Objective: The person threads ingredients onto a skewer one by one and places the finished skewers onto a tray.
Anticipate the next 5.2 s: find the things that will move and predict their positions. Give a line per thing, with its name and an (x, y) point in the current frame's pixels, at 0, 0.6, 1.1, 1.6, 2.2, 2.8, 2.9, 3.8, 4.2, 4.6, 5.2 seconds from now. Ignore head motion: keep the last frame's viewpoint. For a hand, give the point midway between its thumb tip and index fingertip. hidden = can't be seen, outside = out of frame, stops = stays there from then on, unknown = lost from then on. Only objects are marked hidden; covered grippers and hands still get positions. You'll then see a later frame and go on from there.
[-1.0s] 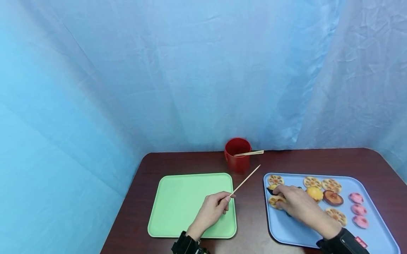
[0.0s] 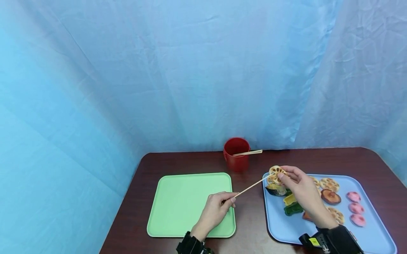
bamboo skewer: (247, 188) (248, 188) (247, 189) (248, 189) (250, 190) (251, 189) (253, 188) (256, 187) (256, 187) (249, 188) (246, 188)
lotus root slice: (277, 174) (278, 170) (277, 170) (276, 171) (268, 176) (266, 177) (266, 177) (254, 187) (253, 189) (247, 190) (244, 190)
left hand: (238, 196) (237, 197) (237, 197) (238, 198) (241, 199) (244, 199) (245, 198) (249, 196) (249, 197) (243, 197) (240, 198)
right hand: (280, 169) (282, 165) (282, 165) (280, 167) (273, 169) (272, 171) (270, 172) (258, 183) (257, 184) (271, 176) (273, 185)

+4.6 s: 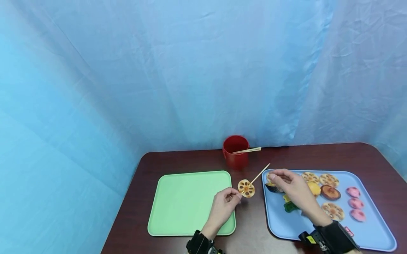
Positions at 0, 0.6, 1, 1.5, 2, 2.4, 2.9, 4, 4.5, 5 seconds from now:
dark-skinned eggplant slice: (273, 188) (273, 188) (272, 185) (273, 186) (273, 182) (272, 175) (271, 166) (267, 166) (263, 173) (256, 181)
right hand: (271, 173) (273, 182) (273, 185) (273, 186) (271, 183) (273, 172) (275, 162) (271, 163) (266, 170) (260, 178)

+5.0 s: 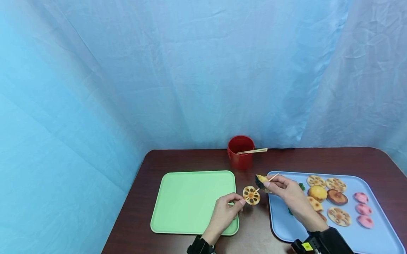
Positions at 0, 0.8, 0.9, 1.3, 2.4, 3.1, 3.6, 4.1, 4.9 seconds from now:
bamboo skewer: (255, 193) (254, 192) (254, 191) (249, 191) (248, 190) (247, 190) (247, 190) (247, 190) (250, 192)
dark-skinned eggplant slice: (262, 183) (258, 185) (258, 185) (256, 184) (254, 183) (253, 183) (253, 183) (253, 183) (256, 186)
lotus root slice: (281, 182) (281, 182) (281, 182) (281, 182) (281, 182) (278, 182) (280, 180) (280, 170) (277, 165)
right hand: (265, 179) (260, 184) (260, 182) (274, 170) (282, 181) (278, 183) (280, 179) (281, 167) (282, 161)

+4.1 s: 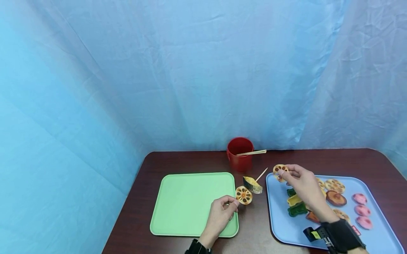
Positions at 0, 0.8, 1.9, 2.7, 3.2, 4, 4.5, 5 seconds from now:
bamboo skewer: (247, 191) (250, 194) (252, 193) (254, 192) (253, 193) (247, 194) (217, 187) (191, 189)
lotus root slice: (244, 195) (247, 197) (248, 197) (251, 195) (248, 197) (242, 197) (213, 191) (189, 192)
dark-skinned eggplant slice: (252, 185) (256, 187) (257, 187) (260, 186) (257, 187) (252, 188) (221, 180) (195, 180)
lotus root slice: (281, 172) (279, 167) (269, 176) (269, 177) (266, 179) (260, 179) (228, 172) (199, 171)
left hand: (240, 202) (242, 205) (243, 204) (245, 204) (244, 205) (237, 203) (210, 197) (187, 200)
right hand: (281, 169) (281, 163) (270, 169) (270, 171) (268, 177) (268, 171) (274, 170) (274, 171)

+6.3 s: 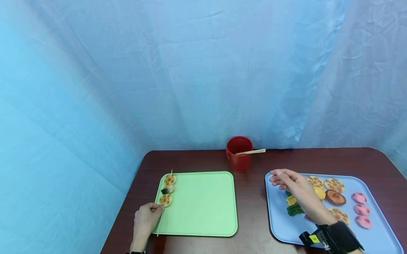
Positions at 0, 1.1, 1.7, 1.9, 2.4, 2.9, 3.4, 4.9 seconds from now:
bamboo skewer: hidden (249, 152) (261, 155) (273, 156) (271, 161) (236, 162) (230, 163) (225, 179)
left hand: (164, 207) (210, 183) (213, 184) (214, 184) (225, 183) (246, 169) (242, 168) (228, 187)
right hand: (275, 170) (263, 154) (286, 157) (302, 159) (309, 167) (269, 180) (262, 185) (297, 206)

